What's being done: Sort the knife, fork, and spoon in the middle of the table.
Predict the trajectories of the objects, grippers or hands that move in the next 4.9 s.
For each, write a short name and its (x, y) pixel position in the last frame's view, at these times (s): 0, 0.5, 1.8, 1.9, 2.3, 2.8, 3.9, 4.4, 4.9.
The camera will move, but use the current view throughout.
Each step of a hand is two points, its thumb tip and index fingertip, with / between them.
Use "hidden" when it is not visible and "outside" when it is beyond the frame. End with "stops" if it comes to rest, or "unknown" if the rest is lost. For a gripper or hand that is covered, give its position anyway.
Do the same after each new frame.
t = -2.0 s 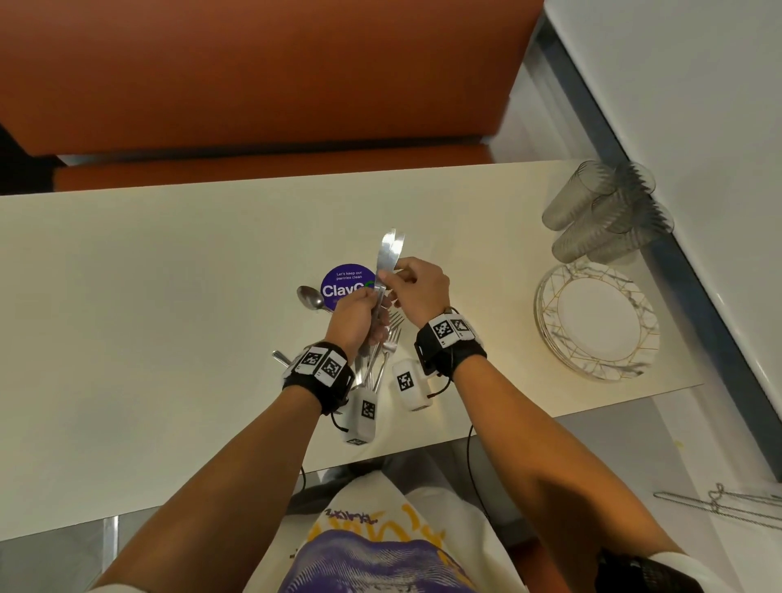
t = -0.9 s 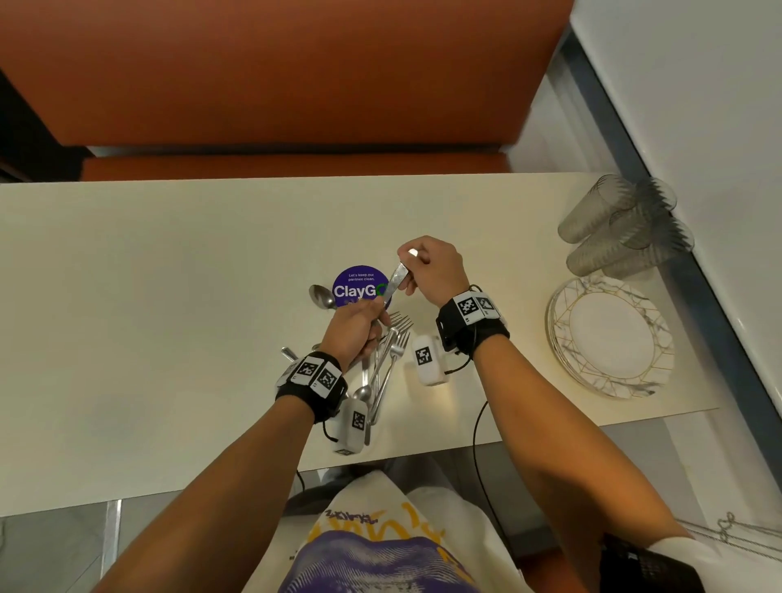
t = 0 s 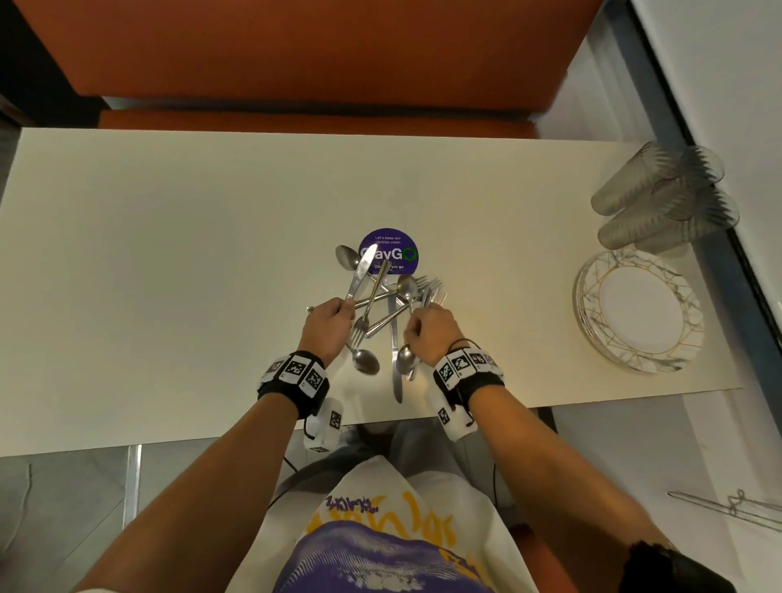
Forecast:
bunch of silver table knives: (357, 281) (355, 281) (346, 275) (348, 271) (351, 251) (380, 249) (404, 236) (399, 221) (392, 221)
silver table knife: (396, 352) (393, 351) (377, 326) (375, 320) (383, 294) (399, 245) hidden hidden hidden
left hand: (349, 299)/(353, 321) (348, 297)/(350, 320) (340, 292)/(348, 312) (341, 289)/(349, 309) (342, 276)/(354, 288) (377, 268)/(386, 283) (394, 246)/(400, 264) (375, 220)/(373, 222) (360, 224)/(361, 224)
right hand: (410, 332)/(409, 334) (386, 344)/(404, 335) (385, 310)/(373, 311) (390, 309)/(373, 312) (387, 287)/(380, 282) (390, 252)/(395, 278) (420, 212)/(421, 202) (426, 217)/(429, 215) (423, 228)/(422, 222)

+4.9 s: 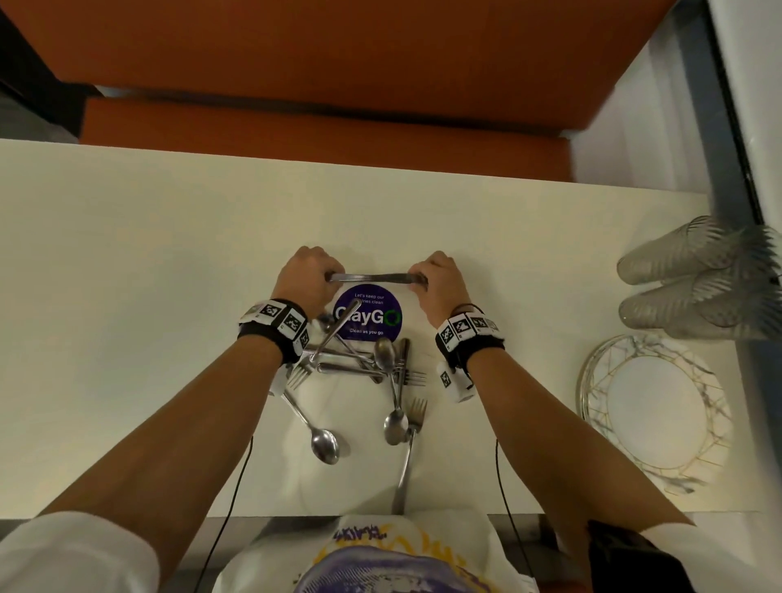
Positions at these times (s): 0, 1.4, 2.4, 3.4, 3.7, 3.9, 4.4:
silver spoon: (390, 373) (380, 363) (278, 362) (313, 380) (320, 380) (320, 388) (322, 368)
silver spoon: (307, 423) (307, 423) (307, 423) (332, 370) (330, 376) (324, 386) hidden
left hand: (338, 279)/(340, 278) (329, 345)/(341, 341) (280, 365)/(290, 358) (313, 376)/(330, 367) (319, 371)/(338, 367) (320, 374)/(340, 371) (324, 362)/(332, 382)
right hand: (412, 287)/(411, 279) (370, 362)/(388, 339) (332, 380)/(326, 370) (338, 360)/(342, 351) (338, 340)/(351, 327) (338, 328)/(349, 332) (383, 320)/(379, 338)

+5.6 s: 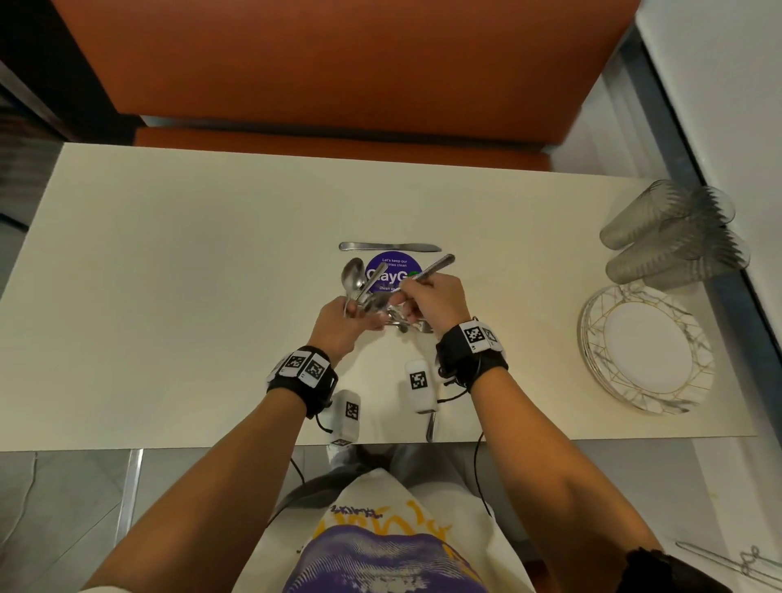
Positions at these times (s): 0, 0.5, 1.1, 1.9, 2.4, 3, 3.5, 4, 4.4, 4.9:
silver spoon: (348, 293) (305, 282) (317, 261) (362, 278) (327, 271) (313, 267) (308, 262) (337, 246) (362, 259) (394, 256)
silver spoon: (415, 279) (388, 290) (374, 315) hidden hidden hidden hidden hidden hidden hidden
silver spoon: (364, 288) (364, 288) (364, 288) (364, 288) (364, 288) (358, 269) (341, 251) (347, 246) hidden hidden
left hand: (385, 315)/(369, 314) (340, 291)/(314, 297) (347, 279)/(328, 282) (359, 280)/(361, 301) (322, 284)/(335, 294) (311, 281)/(320, 289) (305, 275)/(318, 282) (332, 259)/(346, 270) (353, 271)/(371, 280) (366, 266)/(370, 260)
right hand: (406, 287)/(403, 295) (400, 288)/(400, 288) (367, 293)/(370, 286) (377, 265)/(386, 248) (361, 245)/(358, 243) (358, 253)/(352, 254) (352, 227)/(350, 226) (376, 225)/(374, 225) (383, 232)/(387, 221) (433, 243)/(429, 238)

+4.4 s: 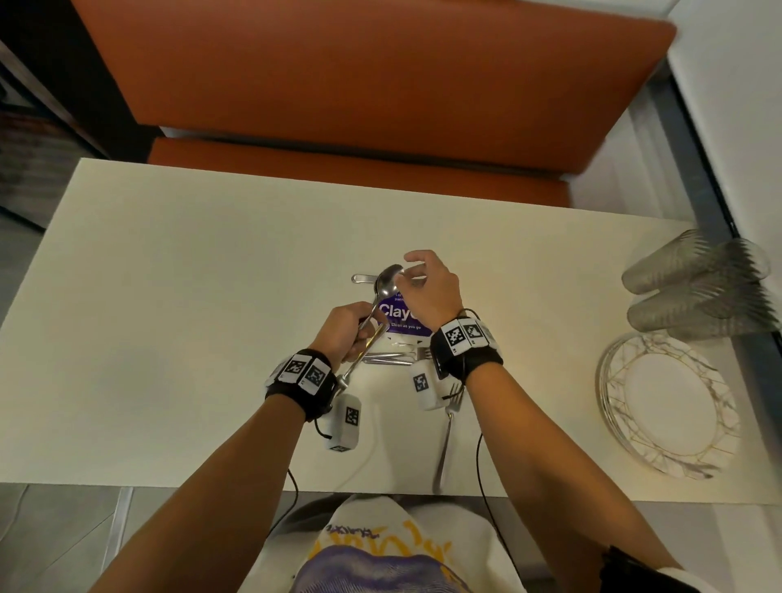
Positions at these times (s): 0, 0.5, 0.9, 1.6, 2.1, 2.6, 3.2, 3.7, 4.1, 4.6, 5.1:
silver spoon: (376, 301) (414, 289) (425, 291) (423, 295) (413, 316) stops
silver fork: (363, 352) (363, 352) (363, 352) (363, 352) (364, 350) (340, 344) (343, 331) (352, 329) (358, 296) (387, 313) (394, 323)
silver fork: (397, 355) (397, 355) (397, 355) (397, 355) (397, 355) (397, 355) (397, 355) (397, 353) (377, 331) (390, 317) hidden
left hand: (366, 313)/(385, 323) (380, 304)/(384, 298) (383, 301)/(387, 297) (371, 307)/(376, 295) (364, 367)/(350, 364) (339, 351)/(326, 340) (339, 319)/(345, 322) (344, 337)/(352, 333) (354, 301)/(366, 296) (376, 314)/(394, 307) (383, 331)/(395, 349)
right hand: (400, 274)/(405, 262) (450, 284)/(446, 278) (453, 305)/(449, 302) (454, 301)/(459, 297) (387, 338)/(378, 336) (353, 343)/(350, 344) (401, 338)/(395, 333) (434, 351)/(435, 352) (420, 302)/(421, 302) (416, 286)/(423, 273) (425, 293)/(425, 288)

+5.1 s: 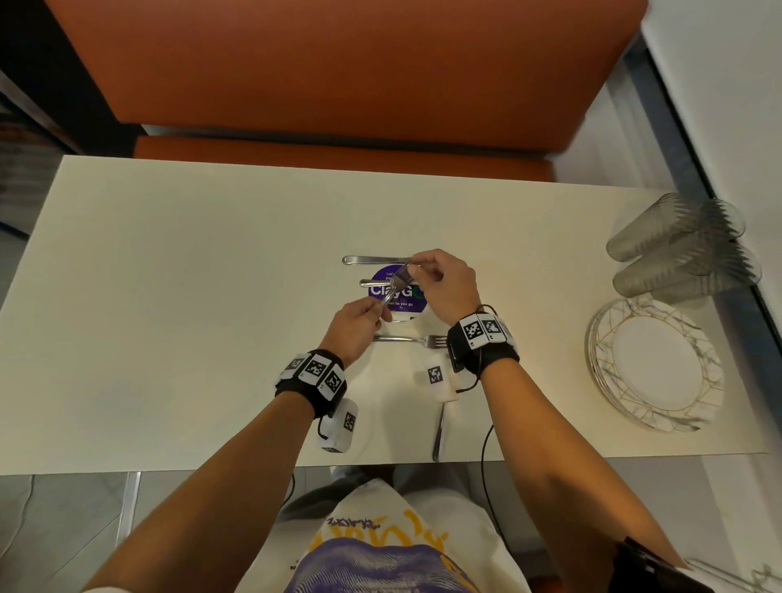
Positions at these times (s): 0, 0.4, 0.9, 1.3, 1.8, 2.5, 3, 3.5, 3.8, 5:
silver fork: (386, 300) (382, 310) (384, 288) (398, 306) (396, 304) (400, 302) (404, 304) (395, 308) (395, 316) (415, 294)
silver fork: (409, 340) (413, 339) (403, 330) (401, 308) hidden hidden hidden hidden hidden hidden
silver fork: (440, 422) (440, 422) (440, 422) (440, 422) (440, 422) (440, 422) (440, 422) (440, 422) (445, 408) (428, 283)
left hand: (375, 306)/(388, 323) (376, 314)/(384, 332) (376, 295)/(385, 311) (389, 304)/(401, 323) (387, 302)/(402, 324) (391, 303)/(392, 326) (395, 310)/(401, 332) (389, 311)/(400, 328) (385, 321)/(398, 334) (411, 305)/(417, 308)
right hand: (414, 266)/(414, 262) (438, 342)/(444, 333) (431, 312)/(433, 309) (425, 271)/(429, 262) (422, 271)/(422, 267) (421, 275)/(424, 263) (420, 279)/(428, 277) (440, 339)/(447, 332) (444, 375)/(451, 359) (430, 278)/(431, 271)

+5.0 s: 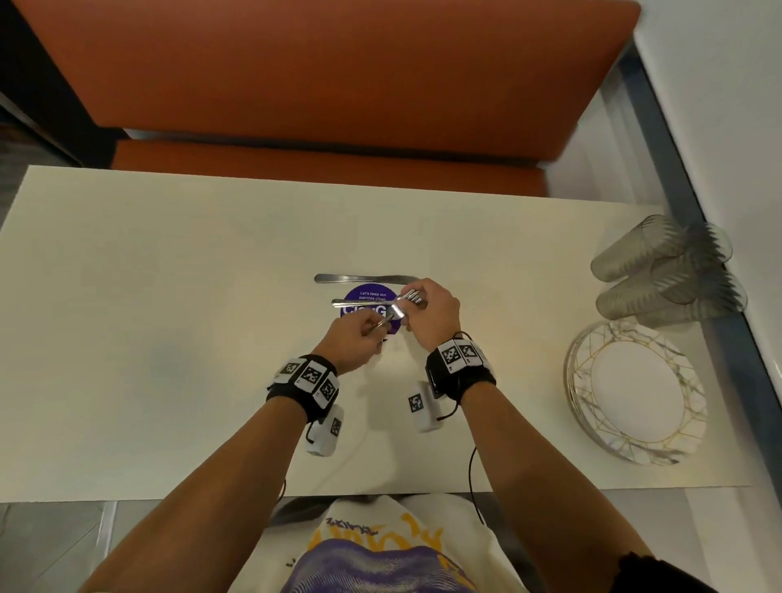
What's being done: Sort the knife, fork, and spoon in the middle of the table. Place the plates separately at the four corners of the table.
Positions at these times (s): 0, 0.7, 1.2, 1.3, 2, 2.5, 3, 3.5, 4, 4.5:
stack of marble-patterned plates: (635, 391) (635, 391) (635, 391) (635, 391) (635, 391) (621, 388) (525, 344) (426, 281) (336, 236) (343, 248)
white marble-patterned plate: hidden hidden hidden hidden hidden (623, 387) (526, 343) (451, 260) (504, 241) (478, 246)
left hand: (380, 330)/(386, 333) (363, 330)/(366, 324) (366, 326)/(369, 318) (373, 322)/(375, 316) (583, 345)/(579, 340) (591, 358)/(565, 334) (499, 301)/(469, 302) (369, 254)/(350, 255) (277, 227)/(257, 227) (286, 248)/(274, 242)
right hand: (401, 302)/(403, 295) (401, 325)/(409, 322) (413, 323)/(419, 319) (426, 323)/(430, 320) (664, 368)/(656, 360) (675, 383)/(687, 378) (566, 335)/(587, 328) (506, 255)/(524, 252) (542, 263)/(554, 262) (513, 266)/(525, 274)

